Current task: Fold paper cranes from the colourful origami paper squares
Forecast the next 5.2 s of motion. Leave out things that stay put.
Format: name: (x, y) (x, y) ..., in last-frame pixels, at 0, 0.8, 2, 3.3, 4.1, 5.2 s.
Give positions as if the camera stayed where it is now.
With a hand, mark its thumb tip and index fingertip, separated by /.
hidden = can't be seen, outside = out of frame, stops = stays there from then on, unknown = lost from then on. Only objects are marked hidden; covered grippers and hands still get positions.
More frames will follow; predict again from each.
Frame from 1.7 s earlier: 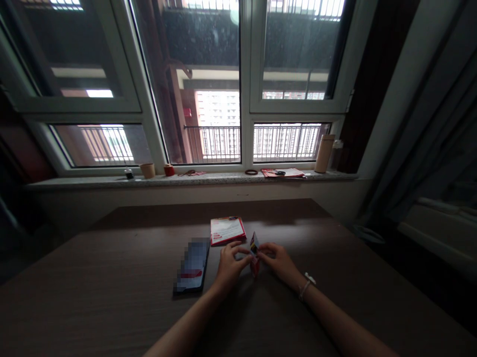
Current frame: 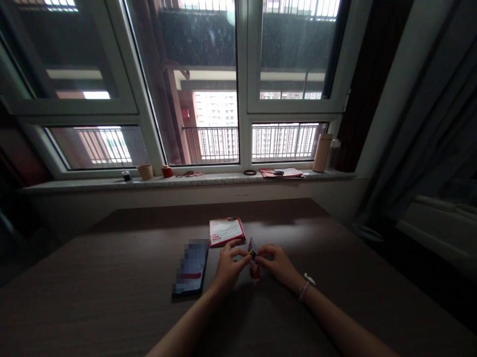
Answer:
left hand: (252, 255)/(248, 258) (250, 253)/(248, 252) (242, 250)/(245, 251) (249, 257)/(247, 258) (240, 246)/(242, 250) (248, 262)/(251, 258)

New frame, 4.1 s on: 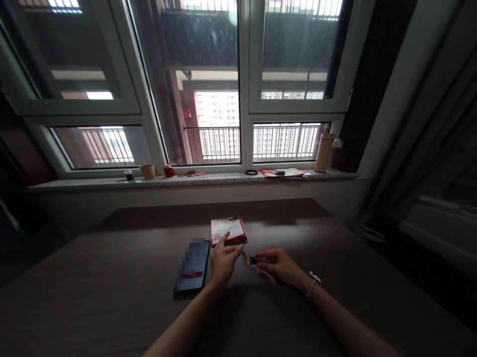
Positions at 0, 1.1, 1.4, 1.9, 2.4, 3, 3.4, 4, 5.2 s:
left hand: (242, 246)/(243, 249) (250, 261)/(252, 258) (251, 261)/(250, 262) (251, 263)/(252, 262) (252, 268)/(253, 261) (256, 273)/(252, 262) (251, 266)/(253, 256) (253, 274)/(251, 257) (254, 274)/(256, 260)
right hand: (256, 265)/(254, 258) (259, 266)/(255, 260) (259, 264)/(256, 262) (258, 264)/(256, 260) (259, 268)/(255, 260) (257, 273)/(257, 263) (256, 266)/(256, 259) (257, 280)/(256, 260) (264, 262)/(257, 267)

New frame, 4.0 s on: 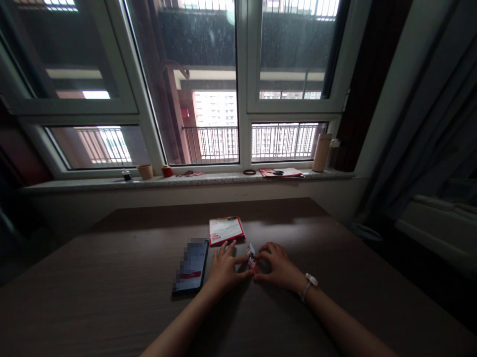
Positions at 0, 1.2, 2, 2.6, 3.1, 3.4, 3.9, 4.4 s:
left hand: (251, 274)/(249, 257) (252, 273)/(254, 260) (250, 265)/(252, 264) stops
right hand: (255, 279)/(254, 260) (262, 262)/(256, 266) (260, 262)/(257, 261) (260, 261)/(257, 264) (259, 260)/(256, 263) (259, 256)/(257, 262) (257, 259)/(256, 262) (256, 259)/(256, 264)

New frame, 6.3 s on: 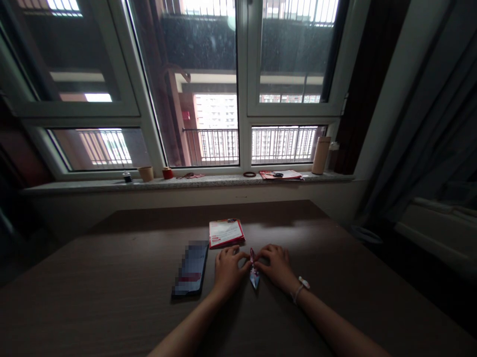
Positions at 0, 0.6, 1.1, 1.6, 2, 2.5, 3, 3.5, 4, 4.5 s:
colourful folded origami paper: (254, 269) (254, 269) (254, 269) (254, 269) (258, 267) (257, 267) (254, 267) (250, 264) (256, 254) (255, 257)
right hand: (255, 263)/(255, 261) (256, 262)/(255, 262) (254, 264)/(255, 261) (257, 263)/(255, 261) (258, 260)/(258, 262) (257, 261)/(257, 263) (256, 262)/(257, 262) (255, 263)/(255, 263) (263, 256)/(263, 258) (259, 262)/(257, 263)

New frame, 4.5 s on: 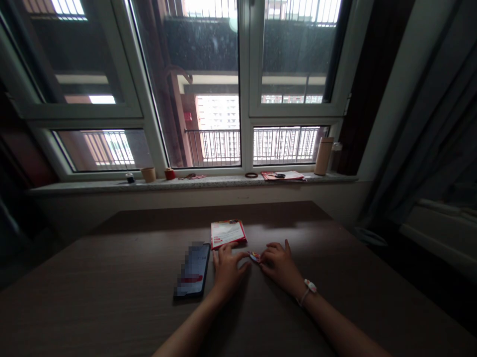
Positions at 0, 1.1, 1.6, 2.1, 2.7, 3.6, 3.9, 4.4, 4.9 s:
colourful folded origami paper: (257, 259) (257, 270) (258, 273) (257, 275) (256, 273) (253, 265) (254, 262) stops
left hand: (247, 264)/(250, 256) (253, 269)/(253, 263) (254, 272)/(253, 266) (252, 273)/(253, 269) (252, 276)/(253, 271) (253, 278)/(252, 270) (253, 272)/(252, 272) (252, 268)/(252, 270) (251, 269)/(252, 270)

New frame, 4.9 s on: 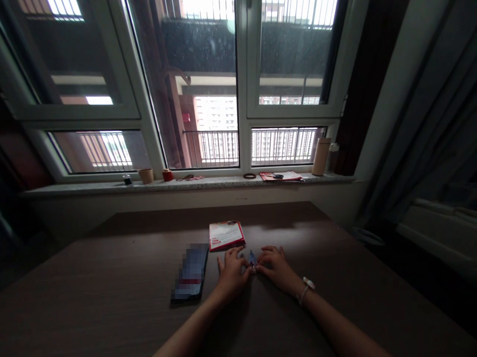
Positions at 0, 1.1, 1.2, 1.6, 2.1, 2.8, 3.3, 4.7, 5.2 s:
left hand: (249, 270)/(251, 271) (250, 272)/(250, 273) (250, 271)/(250, 272) (250, 272)/(250, 272) (251, 272)/(250, 272) (250, 270)/(249, 271) (251, 271)/(249, 270) (250, 267)/(248, 269) (250, 266)/(250, 257)

